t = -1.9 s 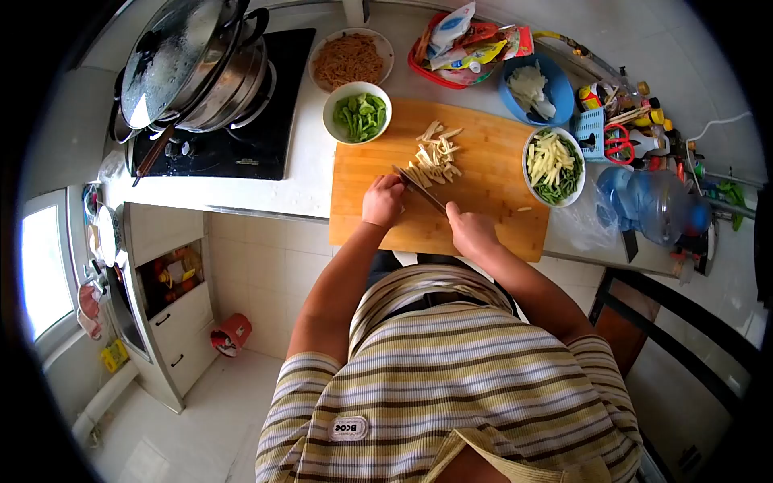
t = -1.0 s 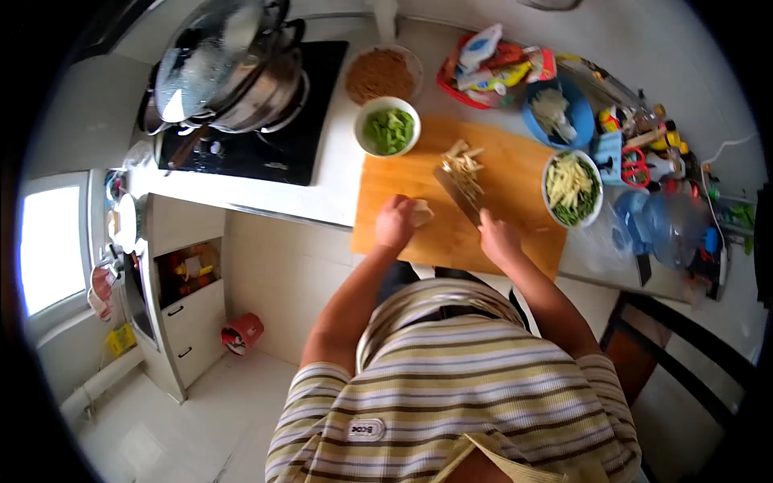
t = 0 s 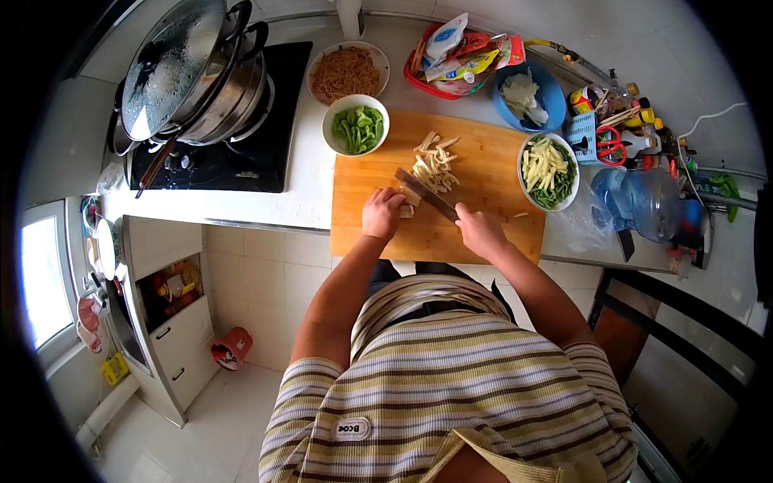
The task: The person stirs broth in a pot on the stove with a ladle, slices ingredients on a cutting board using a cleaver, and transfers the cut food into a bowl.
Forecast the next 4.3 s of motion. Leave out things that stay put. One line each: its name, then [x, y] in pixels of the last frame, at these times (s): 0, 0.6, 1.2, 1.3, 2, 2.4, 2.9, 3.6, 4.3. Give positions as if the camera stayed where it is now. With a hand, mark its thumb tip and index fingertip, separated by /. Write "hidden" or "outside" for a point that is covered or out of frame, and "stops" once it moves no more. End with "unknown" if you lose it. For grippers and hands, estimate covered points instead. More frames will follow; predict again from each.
left hand: [401, 203]/[403, 199] [403, 199]/[405, 197] [400, 199]/[405, 195] [399, 199]/[405, 195] [396, 219]/[398, 212] [397, 203]/[399, 196] [397, 204]/[401, 197] [398, 219]/[404, 207] [407, 226]/[416, 207]

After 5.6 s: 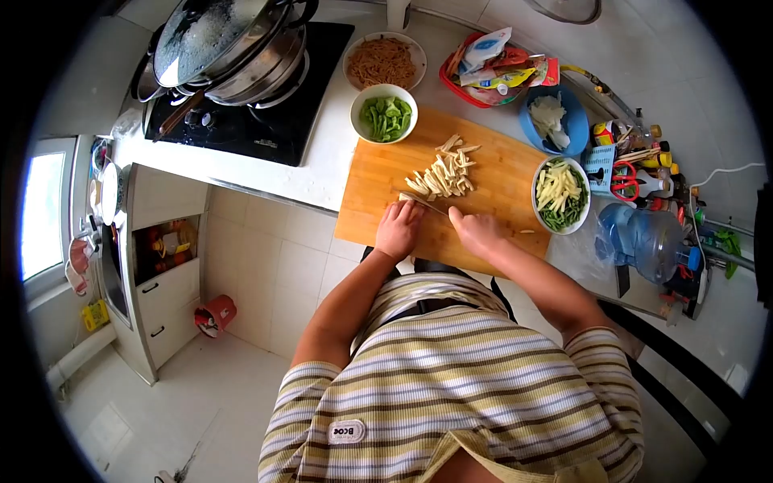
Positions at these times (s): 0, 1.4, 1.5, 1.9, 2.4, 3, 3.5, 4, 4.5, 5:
steel cleaver: [429, 204] [511, 190] [517, 194] [571, 216] [608, 268] [585, 249] [508, 206] [494, 215] [445, 207] [445, 207]
left hand: [414, 225]/[422, 207] [422, 174]/[424, 148] [427, 171]/[431, 146] [496, 222]/[494, 217] [519, 232]/[514, 230] [505, 202]/[496, 200] [319, 296]/[315, 291] [245, 286]/[242, 280] [170, 235]/[172, 233] [114, 120]/[126, 117]
right hand: [458, 221]/[455, 214] [512, 225]/[514, 217] [514, 226]/[516, 221] [549, 251]/[552, 251] [583, 295]/[581, 294] [564, 278]/[564, 277] [502, 224]/[509, 223] [495, 220]/[502, 219] [291, 177]/[303, 188] [246, 39]/[252, 43]

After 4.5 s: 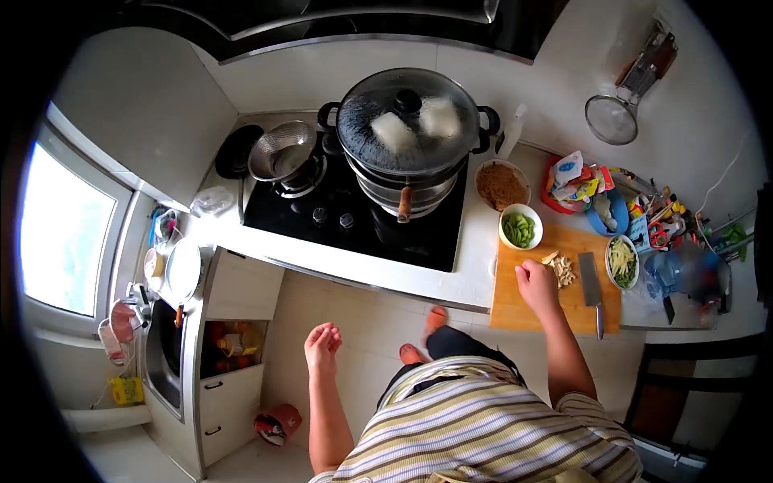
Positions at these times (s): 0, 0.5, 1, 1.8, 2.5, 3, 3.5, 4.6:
steamer tier with glass lid and buns: [408, 121] [408, 121] [406, 122] [407, 111] [405, 117] [399, 110] [273, 100] [270, 142]
left hand: [327, 328]/[330, 325] [273, 180]/[286, 183] [322, 104]/[329, 114] [321, 85]/[327, 94] [326, 87]/[326, 96] [318, 82]/[321, 92] [211, 98]/[216, 104] [204, 168]/[213, 172]
right hand: [517, 267]/[525, 275] [499, 159]/[500, 164] [499, 120]/[498, 126] [501, 100]/[502, 110] [499, 116]/[501, 122] [496, 107]/[499, 112] [348, 70]/[356, 69] [345, 157]/[367, 134]

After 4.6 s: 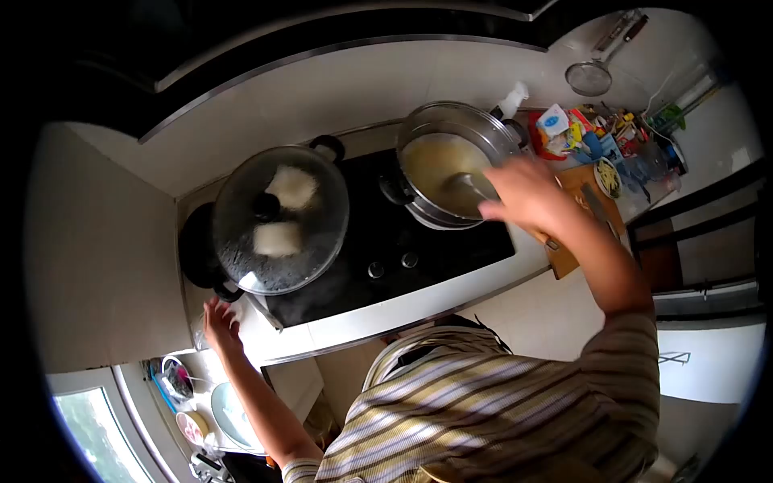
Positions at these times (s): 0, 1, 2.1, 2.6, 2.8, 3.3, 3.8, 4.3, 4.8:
ladle with wooden handle: [488, 199] [496, 185] [543, 176] [522, 196] [519, 195] [498, 196] stops
round glass pot lid: [234, 414] [234, 414] [234, 414] [247, 416] [248, 418] [242, 473] outside [247, 474] [235, 425]
large blue-and-white patterned bowl: [236, 414] [236, 414] [236, 414] [236, 414] [236, 414] [236, 414] [241, 418] [235, 423] [261, 410]
left hand: [205, 302]/[216, 297] [349, 378]/[352, 377] [283, 430]/[288, 420] [274, 430]/[280, 427] [276, 432]/[280, 428] outside/[278, 482] outside outside [261, 450]/[262, 445]
right hand: [489, 212]/[491, 175] [524, 184]/[534, 183] [557, 198]/[562, 192] [544, 213]/[546, 202] [548, 208]/[548, 196] [308, 377]/[312, 377] [261, 414]/[260, 402] [262, 417]/[257, 401] [314, 408]/[309, 383]

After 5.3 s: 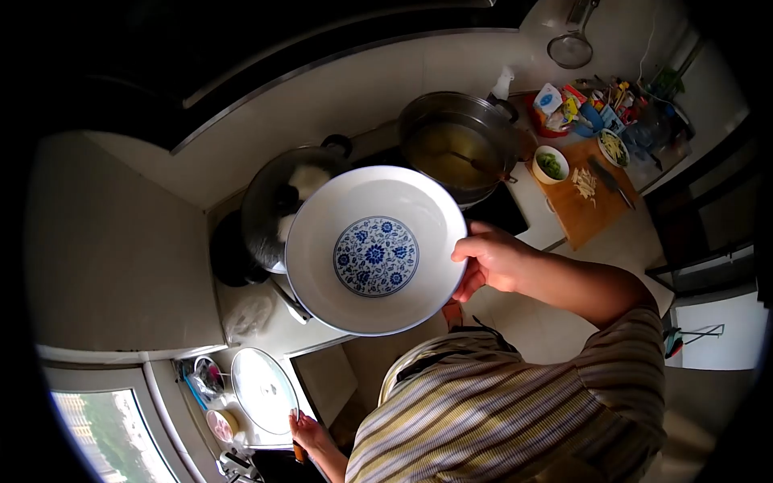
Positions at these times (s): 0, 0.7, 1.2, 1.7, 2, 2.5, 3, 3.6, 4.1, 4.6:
round glass pot lid: [265, 390] [272, 399] [272, 403] [270, 405] [263, 417] outside outside [282, 480] [254, 417] [256, 401]
large blue-and-white patterned bowl: [376, 251] [445, 145] [444, 125] [438, 116] [412, 161] [250, 414] outside [254, 401] [258, 392] [262, 389]
left hand: [288, 416]/[291, 412] [297, 422]/[301, 418] [298, 429]/[300, 421] [299, 431]/[301, 424] [296, 442]/[299, 439] outside outside outside [278, 437]/[280, 435] [276, 423]/[281, 419]
right hand: [457, 255]/[440, 251] [499, 164]/[483, 172] [490, 150]/[473, 159] [482, 142]/[469, 149] [479, 164]/[462, 166] [257, 407]/[250, 386] outside [269, 400]/[263, 390] [268, 396]/[272, 386] [308, 313]/[308, 314]

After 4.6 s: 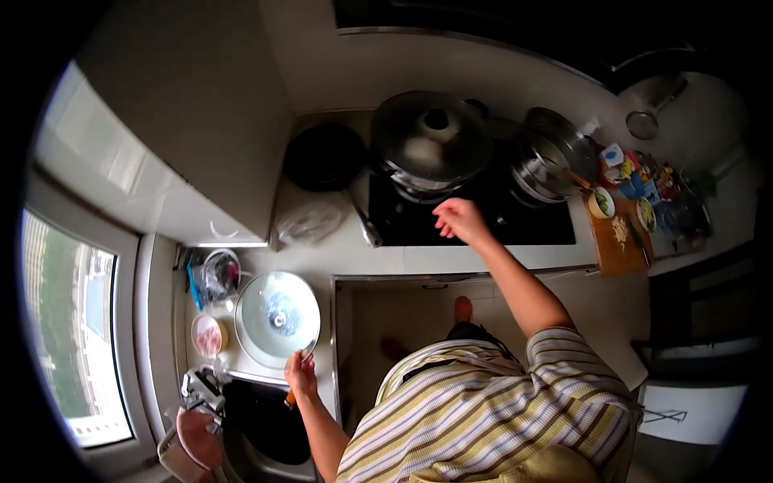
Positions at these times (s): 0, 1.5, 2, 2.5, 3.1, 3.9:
steamer tier with glass lid and buns: [431, 139] [429, 138] [422, 141] [434, 141] [497, 109] [553, 144]
ladle with wooden handle: [575, 179] [593, 159] [587, 163] [597, 168] [611, 165] [637, 177]
left hand: [293, 352]/[299, 351] [360, 140]/[375, 155] [374, 153]/[378, 151] [381, 154]/[389, 162] [449, 130]/[454, 139] [528, 147]/[535, 166]
right hand: [440, 211]/[435, 213] [605, 173]/[602, 173] [598, 176]/[602, 175] [606, 180]/[610, 181] [616, 177]/[617, 174] [633, 191]/[635, 191]

